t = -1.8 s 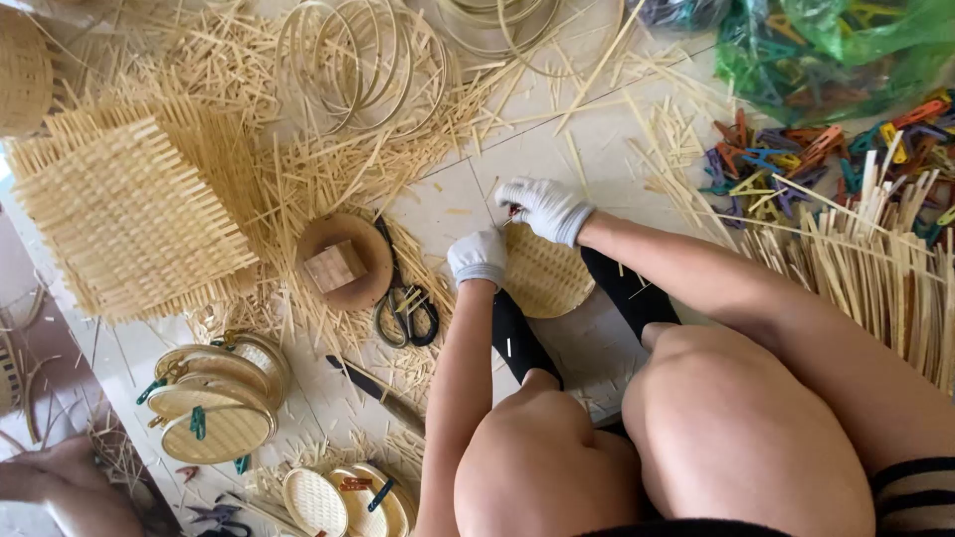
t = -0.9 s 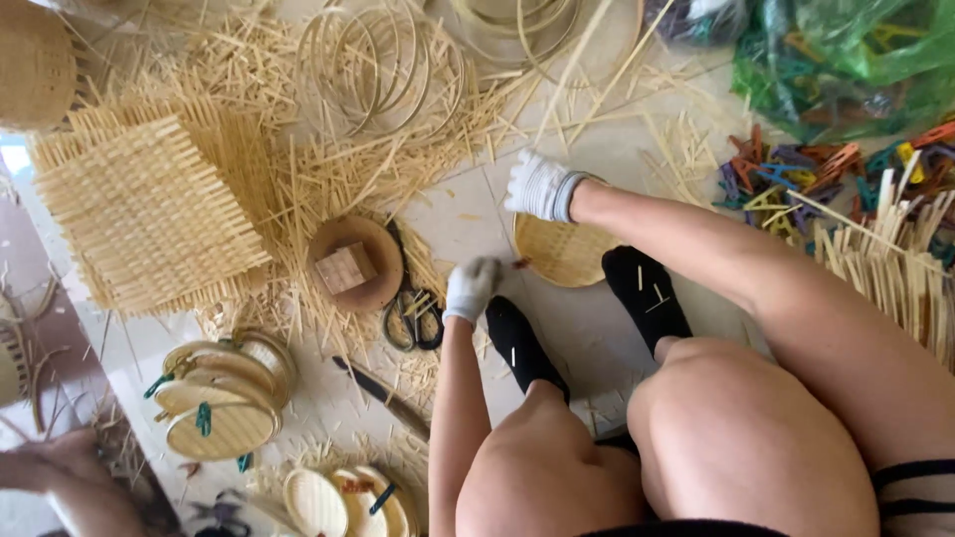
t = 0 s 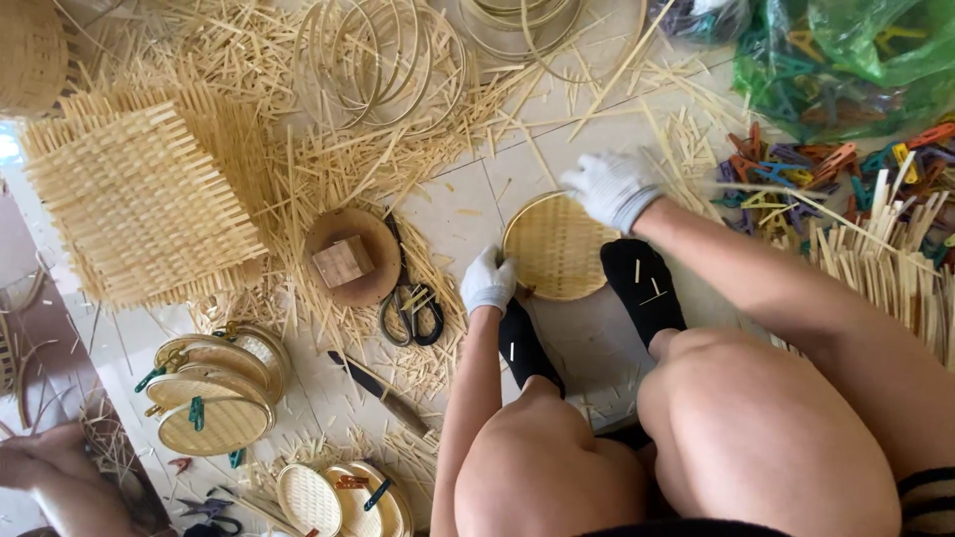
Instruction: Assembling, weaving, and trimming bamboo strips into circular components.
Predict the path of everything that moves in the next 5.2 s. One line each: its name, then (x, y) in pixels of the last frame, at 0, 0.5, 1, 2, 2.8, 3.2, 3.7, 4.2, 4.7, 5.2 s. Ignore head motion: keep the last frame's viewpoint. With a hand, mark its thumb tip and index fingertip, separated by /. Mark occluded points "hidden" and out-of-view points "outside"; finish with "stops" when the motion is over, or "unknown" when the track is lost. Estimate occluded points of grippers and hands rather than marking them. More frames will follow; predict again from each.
red clothespin: (525, 292) (539, 303) (541, 303) (588, 303) (592, 308) (587, 306) (601, 237) hidden hidden hidden
left hand: (512, 258)/(503, 257) (513, 238)/(503, 235) (513, 220)/(515, 210) (512, 276)/(504, 222) (513, 231)/(502, 230) (542, 225)/(542, 206) (503, 220)/(496, 218) (511, 261)/(502, 219) (506, 269)/(508, 221) (530, 220)/(541, 200)
right hand: (568, 195)/(574, 189) (560, 203)/(554, 201) (557, 202)/(550, 200) (573, 207)/(569, 200) (571, 212)/(561, 205) (572, 213)/(562, 205) (561, 158)/(574, 150) (558, 207)/(561, 199) (562, 212)/(552, 204) (567, 209)/(573, 192)

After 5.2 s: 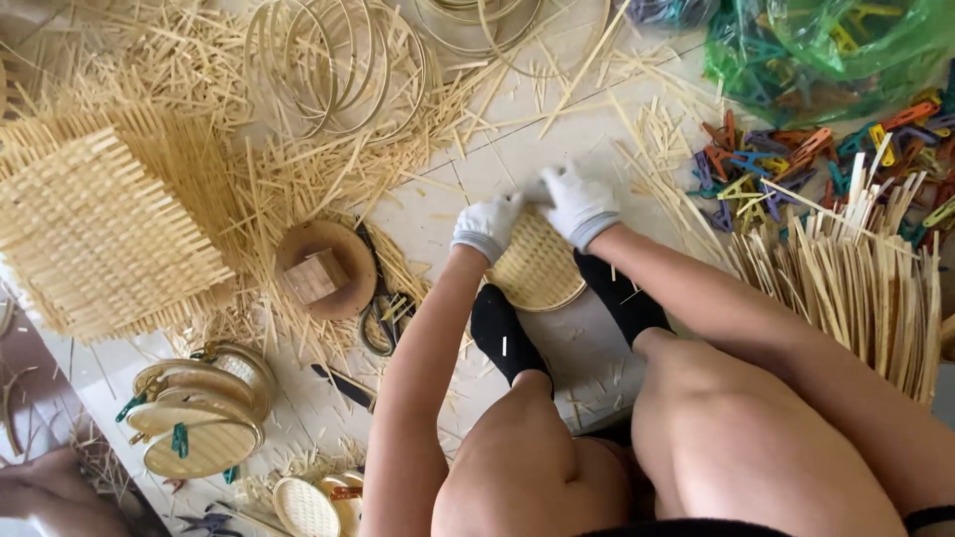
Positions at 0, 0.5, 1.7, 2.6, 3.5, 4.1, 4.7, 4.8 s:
round woven bamboo tray: (536, 260) (532, 261) (534, 269) (532, 272) (531, 269) (533, 263) (506, 260) (491, 274)
red clothespin: hidden hidden hidden hidden hidden (509, 216) (495, 236) (497, 263)
left hand: (505, 217)/(516, 195) (479, 248)/(475, 234) (489, 234)/(480, 248) (479, 234)/(475, 238) (481, 233)/(475, 241) (490, 227)/(481, 236) (470, 246)/(472, 229) (461, 270)/(459, 247)
right hand: (543, 205)/(547, 185) (514, 200)/(520, 196) (533, 231)/(528, 220) (522, 213)/(528, 216) (510, 221)/(515, 212) (505, 224)/(505, 211) (502, 221)/(492, 216) (501, 245)/(483, 233)

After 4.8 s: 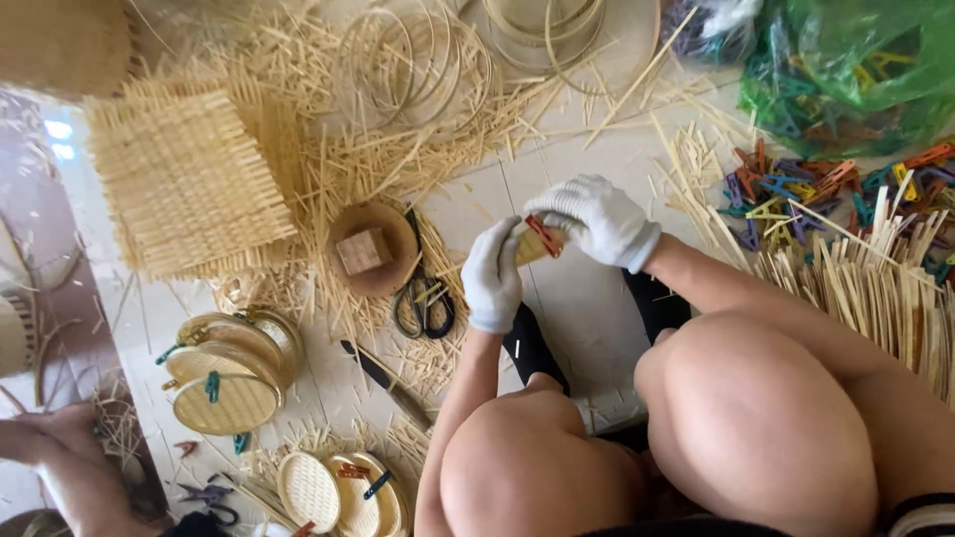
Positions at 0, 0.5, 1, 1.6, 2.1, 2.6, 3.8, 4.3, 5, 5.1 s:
round woven bamboo tray: (537, 243) (552, 277) (546, 237) (538, 231) (566, 256) (561, 266) hidden hidden hidden hidden
red clothespin: (543, 234) (556, 268) (593, 176) (620, 218) (602, 318) (591, 331) hidden hidden hidden hidden
square woven bamboo mat: (194, 183) (194, 183) (194, 183) (194, 183) (194, 183) (194, 183) (194, 183) (174, 153) (514, 213) (516, 214)
left hand: (510, 238)/(512, 217) (515, 268)/(515, 245) (505, 298)/(508, 279) (475, 274)/(470, 247) (501, 286)/(496, 258) (495, 281)/(494, 266) (442, 295)/(446, 286) (279, 203)/(277, 201) (472, 286)/(473, 281) (473, 284)/(472, 275)
right hand: (549, 218)/(534, 205) (558, 249)/(543, 236) (603, 182)/(590, 173) (643, 151)/(626, 134) (581, 190)/(573, 183) (589, 192)/(585, 180) (822, 146)/(787, 144) (271, 213)/(281, 206) (615, 193)/(584, 181) (591, 196)/(576, 183)

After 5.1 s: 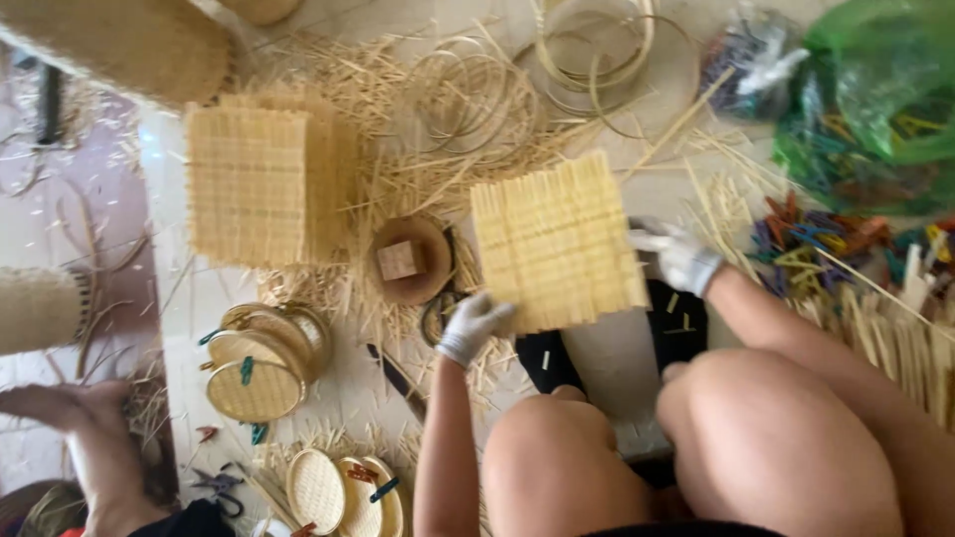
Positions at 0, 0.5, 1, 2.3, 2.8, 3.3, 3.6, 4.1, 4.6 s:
square woven bamboo mat: (557, 246) (583, 257) (581, 265) (580, 255) (592, 240) (579, 248) (581, 250) (587, 246) (595, 243)
wooden disc with block handle: (409, 260) (419, 248) (494, 255) (579, 271) (583, 268) (591, 273) stops
left hand: (509, 307)/(509, 298) (451, 260)/(407, 227) (509, 268)/(495, 235) (589, 292)/(586, 244) (590, 289)/(580, 242) (534, 330)/(527, 336) (531, 333)/(528, 342) (527, 332)/(528, 334) (480, 331)/(490, 330)
right hand: (631, 235)/(616, 223) (614, 268)/(608, 264) (621, 263)/(613, 260) (625, 257)/(618, 264) (610, 253)/(599, 259) (622, 262)/(612, 258) stops

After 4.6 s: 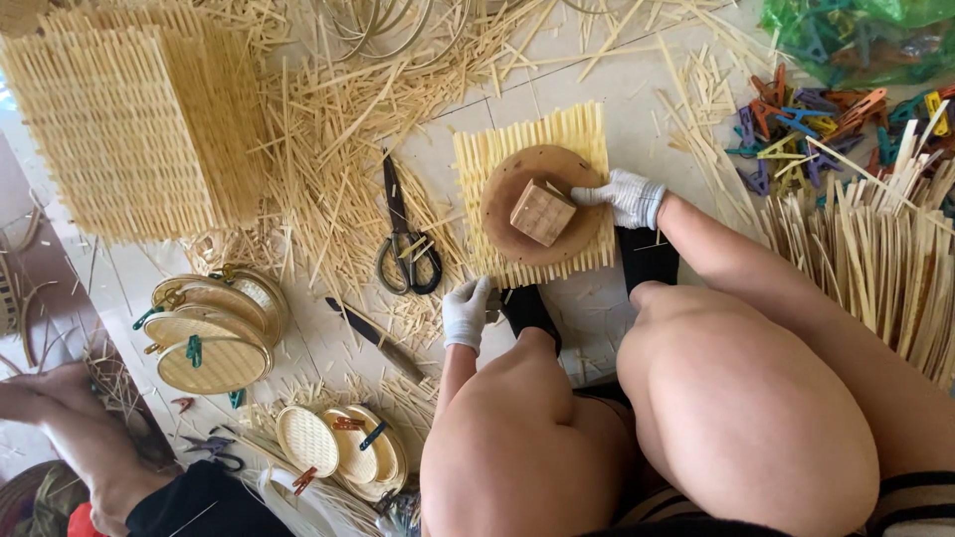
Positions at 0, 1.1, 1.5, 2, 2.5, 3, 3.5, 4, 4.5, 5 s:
square woven bamboo mat: (534, 197) (544, 203) (542, 204) (538, 200) (545, 199) (538, 185) (549, 168) (533, 184) (541, 163) (546, 178)
wooden disc with block handle: (543, 204) (548, 212) (549, 215) (546, 209) (548, 207) (536, 195) (543, 179) hidden hidden hidden
bunch of thin bamboo strips: (469, 224) (428, 241) (456, 231) (454, 236) (430, 263) (362, 420) (422, 410) hidden hidden hidden
left hand: (427, 288)/(438, 283) (66, 398)/(31, 386) (66, 398)/(22, 380) (36, 375)/outside (57, 403)/(23, 384) (426, 461)/(417, 463) (472, 442)/(444, 434) (491, 222)/(503, 189) (527, 192)/(539, 160) (505, 151)/(479, 123)
right hand: (576, 193)/(564, 187) (580, 201)/(568, 196) (585, 203)/(568, 192) (583, 200)/(566, 190) (583, 198)/(567, 188) (572, 188)/(558, 177) (577, 181)/(568, 162) (571, 190)/(538, 194) (591, 161)/(549, 159) (566, 169)/(545, 90)

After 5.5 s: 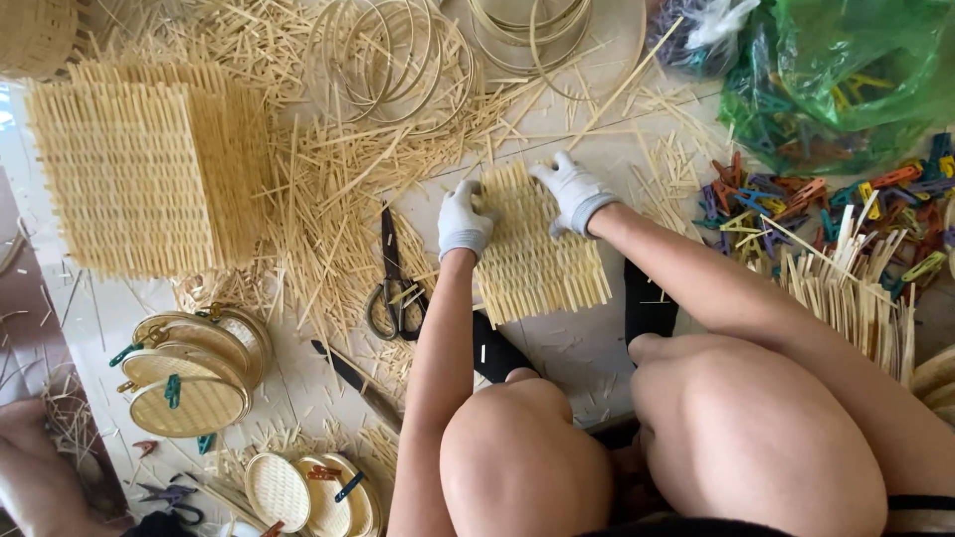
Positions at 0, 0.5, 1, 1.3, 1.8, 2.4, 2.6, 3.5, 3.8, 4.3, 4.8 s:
square woven bamboo mat: (537, 242) (521, 232) (521, 223) (521, 225) (523, 223) (519, 219) (517, 215) (531, 240) (531, 228) (527, 238) (529, 263)
left hand: (497, 217)/(478, 189) (487, 243)/(485, 206) (499, 292)/(515, 233) (504, 294)/(522, 236) (503, 292)/(523, 244) (553, 296)/(530, 229) (549, 288)/(532, 230) (558, 290)/(539, 234) (562, 290)/(541, 232) (495, 249)/(477, 229) (491, 264)/(481, 234)
right hand: (554, 236)/(532, 170) (547, 225)/(534, 192) (564, 288)/(545, 206) (566, 289)/(546, 207) (561, 283)/(546, 208) (552, 295)/(548, 209) (551, 263)/(544, 214) (488, 219)/(494, 187) (490, 218)/(492, 172) (551, 230)/(579, 203) (558, 243)/(548, 224)

